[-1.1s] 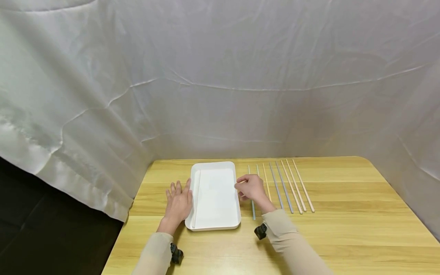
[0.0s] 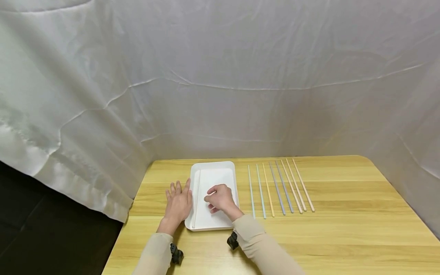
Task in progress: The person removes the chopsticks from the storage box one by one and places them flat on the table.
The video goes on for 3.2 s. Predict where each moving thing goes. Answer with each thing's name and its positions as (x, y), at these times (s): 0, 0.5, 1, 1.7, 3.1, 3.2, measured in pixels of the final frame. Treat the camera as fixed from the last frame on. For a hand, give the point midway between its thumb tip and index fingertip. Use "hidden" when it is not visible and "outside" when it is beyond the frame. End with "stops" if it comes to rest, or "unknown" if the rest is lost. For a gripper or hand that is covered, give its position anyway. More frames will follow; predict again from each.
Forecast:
white chopstick: (197, 199) (197, 199) (197, 199) (199, 199) (219, 181) (221, 180)
right hand: (208, 197) (201, 203) (199, 206) (201, 206) (220, 188) (223, 188)

